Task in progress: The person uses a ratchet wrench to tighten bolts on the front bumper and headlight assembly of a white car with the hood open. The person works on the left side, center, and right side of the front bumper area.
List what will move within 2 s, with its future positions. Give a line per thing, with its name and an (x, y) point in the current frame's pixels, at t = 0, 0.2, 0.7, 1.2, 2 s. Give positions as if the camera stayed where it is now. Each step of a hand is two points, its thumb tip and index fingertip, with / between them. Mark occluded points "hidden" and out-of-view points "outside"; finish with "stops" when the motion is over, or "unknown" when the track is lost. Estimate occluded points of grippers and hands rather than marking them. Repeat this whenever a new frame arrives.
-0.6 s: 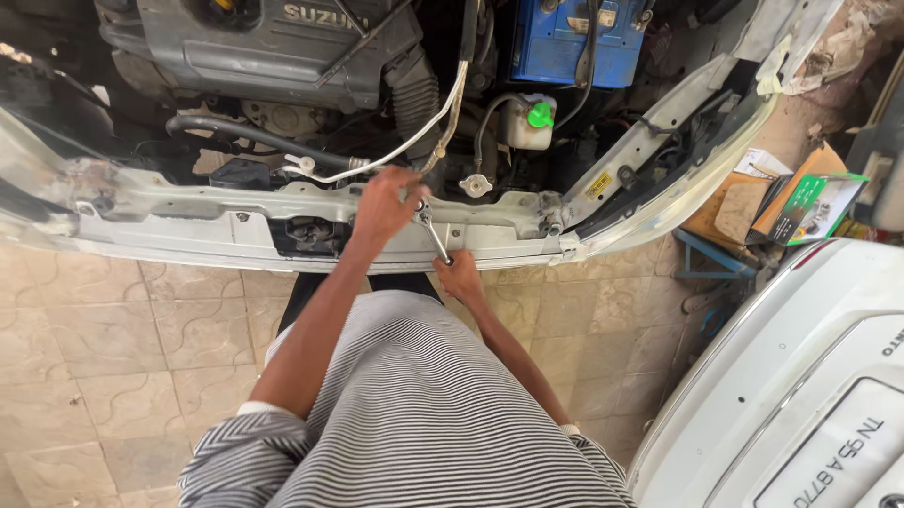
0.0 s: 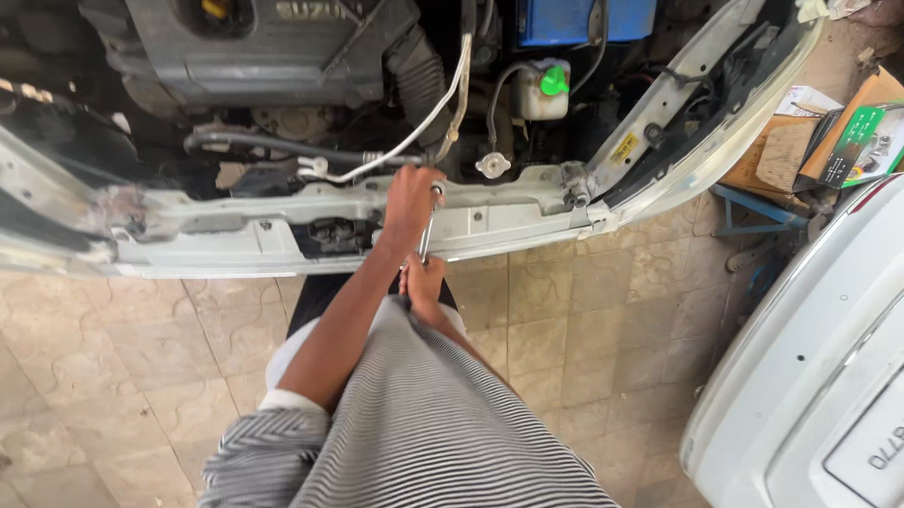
chrome ratchet wrench: (428, 231) (429, 241) (434, 246) (430, 244) (453, 258)
left hand: (439, 197)/(442, 176) (440, 212)/(438, 181) (429, 285)/(419, 289) (429, 288)/(408, 285) (419, 285)/(414, 285)
right hand: (409, 254)/(409, 272) (410, 255)/(408, 272) (413, 260)/(414, 272) (396, 279)/(401, 262) (429, 278)/(431, 294)

